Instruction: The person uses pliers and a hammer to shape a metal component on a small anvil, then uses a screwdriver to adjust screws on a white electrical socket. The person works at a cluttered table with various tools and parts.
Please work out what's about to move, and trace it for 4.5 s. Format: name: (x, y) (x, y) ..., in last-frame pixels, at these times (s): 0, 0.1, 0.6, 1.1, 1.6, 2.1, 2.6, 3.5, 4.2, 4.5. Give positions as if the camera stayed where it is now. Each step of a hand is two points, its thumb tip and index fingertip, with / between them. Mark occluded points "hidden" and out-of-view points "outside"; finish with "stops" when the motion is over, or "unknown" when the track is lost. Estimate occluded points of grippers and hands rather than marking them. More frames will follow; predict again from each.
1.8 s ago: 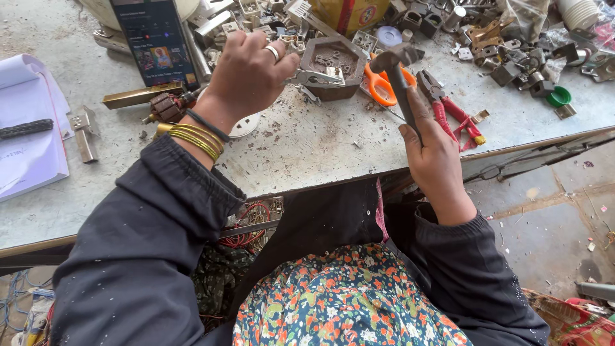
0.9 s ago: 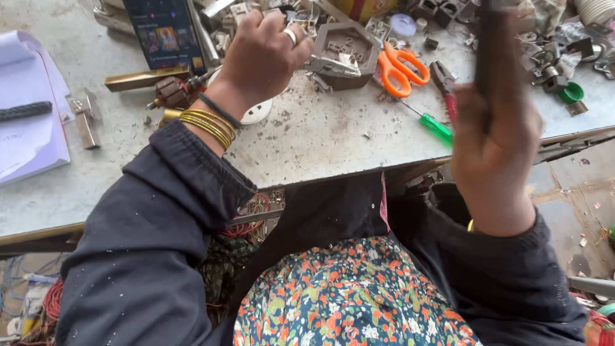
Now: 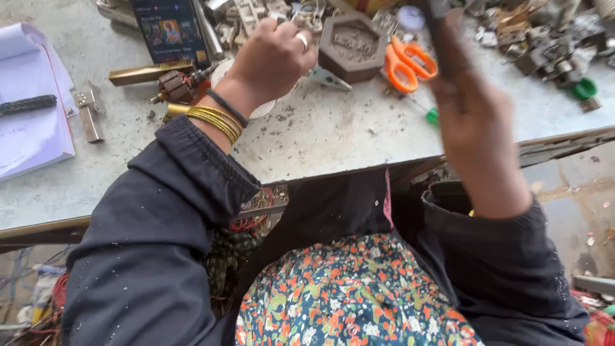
claw hammer with dark handle: (444, 43) (453, 59) (466, 89) (476, 98) stops
silver needle-nose pliers: (319, 75) (318, 81) (313, 90) (322, 99) (319, 92) stops
left hand: (298, 58)/(299, 60) (299, 59)/(299, 64) (302, 93)/(290, 64) (302, 97)/(305, 76) (310, 89)/(309, 84) (307, 95)/(301, 90) (302, 74)/(300, 70) (301, 78)/(298, 71) (302, 48)/(303, 40) outside
right hand: (433, 92)/(442, 58) (448, 95)/(472, 46) (470, 103)/(468, 84) (377, 129)/(373, 115) (377, 127)/(374, 116) (378, 125)/(375, 114) (378, 126)/(376, 112) (520, 143)/(523, 131) (410, 119)/(408, 103) (410, 127)/(409, 109)

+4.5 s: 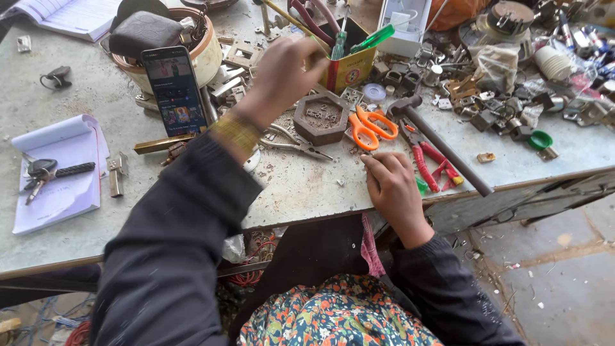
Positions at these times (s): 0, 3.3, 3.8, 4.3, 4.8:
long screwdriver with green handle and taped shaft: (300, 26) hidden outside (59, 121) (85, 114)
right hand: (368, 171)/(364, 156) (384, 170)/(381, 166) (383, 168)/(377, 162) stops

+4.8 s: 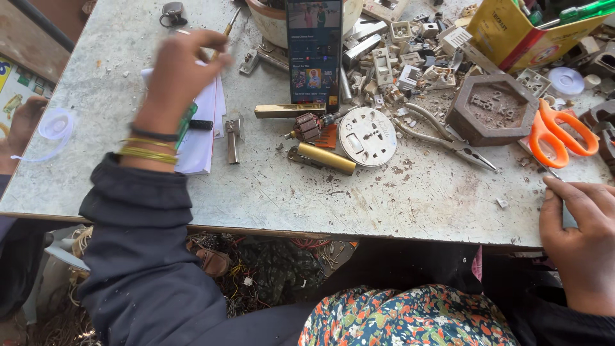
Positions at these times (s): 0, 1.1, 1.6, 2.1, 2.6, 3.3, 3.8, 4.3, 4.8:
silver needle-nose pliers: (450, 141) (450, 141) (450, 141) (450, 141) (450, 141) (453, 132) (461, 129) (494, 146) (492, 149)
small white electrical socket: (250, 62) (329, 65) (532, 196) (511, 184) (517, 174) (558, 171) (558, 168) (558, 169) (562, 173)
long screwdriver with green handle and taped shaft: (209, 67) (205, 81) stops
left hand: (226, 59)/(222, 40) (313, 71)/(317, 56) (508, 189)/(542, 179) (499, 180)/(521, 162) (476, 170)/(480, 142) (436, 134)/(447, 115) (442, 123)/(456, 118) (486, 163)/(484, 133) (484, 156)/(478, 142)
right hand: (559, 198)/(552, 190) (548, 189)/(549, 180) (557, 188)/(561, 174) (494, 194)/(509, 170) (512, 187)/(528, 160) (541, 182)/(566, 155) (541, 179)/(569, 157) (542, 179)/(567, 157) (552, 181)/(574, 160)

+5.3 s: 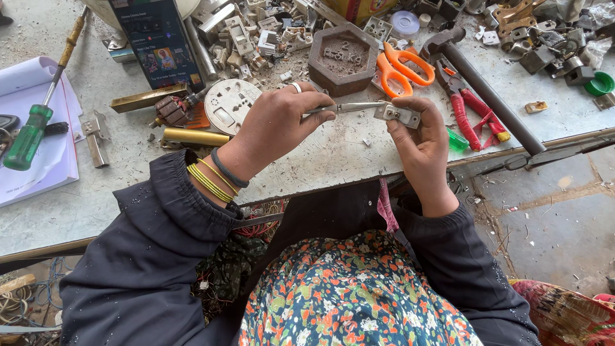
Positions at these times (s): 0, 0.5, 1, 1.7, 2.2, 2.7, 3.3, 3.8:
claw hammer with dark handle: (485, 91) (485, 91) (485, 91) (485, 91) (485, 91) (466, 88) (397, 68) (433, 30)
silver needle-nose pliers: (334, 109) (334, 110) (338, 112) (301, 60) (291, 51) (289, 64) (288, 64) (294, 60)
small white electrical socket: (398, 115) (398, 116) (398, 117) (360, 49) (342, 43) (339, 56) (337, 58) (341, 52)
left hand: (333, 118)/(329, 107) (332, 121)/(327, 103) (335, 126)/(326, 107) (297, 78)/(279, 71) (264, 67)/(268, 62) (264, 75)/(267, 72) (262, 77)/(265, 69) (267, 73)/(267, 70)
right hand: (391, 123)/(400, 101) (391, 124)/(399, 104) (389, 125)/(395, 108) (380, 128)/(389, 111) (393, 126)/(396, 111) (471, 94)/(479, 75) (406, 98)/(415, 54) (430, 79)/(442, 31)

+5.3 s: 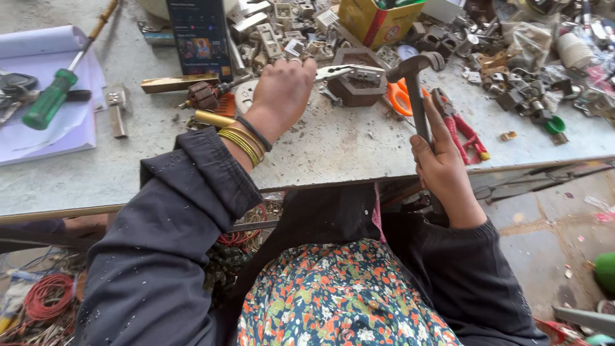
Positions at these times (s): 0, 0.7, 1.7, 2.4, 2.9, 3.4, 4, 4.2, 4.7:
claw hammer with dark handle: (421, 120) (417, 124) (414, 126) (414, 127) (412, 125) (412, 117) (450, 107) (446, 106) (472, 130)
silver needle-nose pliers: (324, 73) (321, 77) (321, 75) (322, 72) (323, 68) (326, 74) (326, 73) (331, 68) (346, 87)
small white electrical socket: (366, 74) (367, 74) (366, 74) (365, 73) (366, 71) (363, 80) (369, 67) (375, 58) (402, 109)
left hand: (296, 82)/(298, 82) (314, 88)/(302, 79) (328, 84)/(302, 82) (326, 80)/(302, 74) (327, 78)/(303, 67) (313, 70)/(305, 68) (326, 82)/(307, 77) (331, 82)/(311, 77) (345, 99)/(329, 89)
right hand: (412, 141)/(428, 101) (410, 142)/(425, 104) (405, 146)/(418, 106) (406, 147)/(418, 108) (405, 148)/(420, 108) (412, 134)/(425, 93) (448, 126)/(457, 94) (442, 119)/(451, 92) (408, 120)/(405, 110)

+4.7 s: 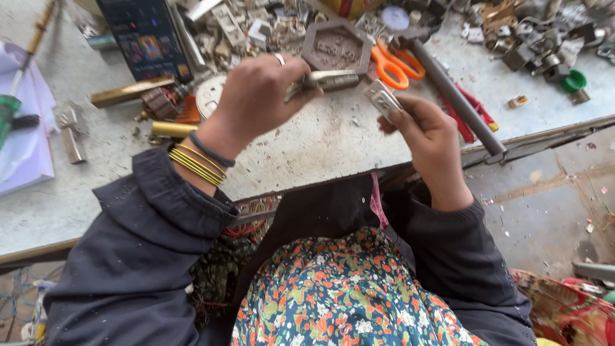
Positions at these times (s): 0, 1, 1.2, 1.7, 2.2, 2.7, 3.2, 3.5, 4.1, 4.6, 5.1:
silver needle-nose pliers: (317, 82) (303, 94) (304, 93) (303, 94) (314, 96) (306, 104) (306, 104) (306, 104) hidden hidden hidden
small white electrical socket: (383, 100) (362, 196) (360, 199) (360, 204) (368, 206) (411, 222) (402, 233) (384, 237) (388, 258) (394, 264) (384, 271)
small screwdriver with translucent green handle: (427, 124) (427, 124) (427, 124) (427, 124) (427, 124) (427, 124) (427, 124) (429, 129) (438, 298) (420, 290) (410, 294)
left hand: (319, 94)/(299, 85) (297, 106)/(287, 85) (299, 104)/(285, 87) (300, 103)/(287, 87) (308, 96)/(306, 83) (390, 214)/(399, 192) (397, 233)/(409, 217) (383, 230)/(403, 220) (367, 233)/(395, 239) (384, 260)/(397, 248) (386, 288)/(386, 255)
right hand: (390, 112)/(387, 101) (377, 202)/(366, 184) (375, 206)/(364, 187) (375, 212)/(363, 191) (380, 214)/(373, 191) (424, 229)/(419, 207) (446, 189)/(453, 170) (435, 139)/(434, 115) (426, 303)/(425, 270) (424, 303)/(413, 281) (413, 308)/(404, 280)

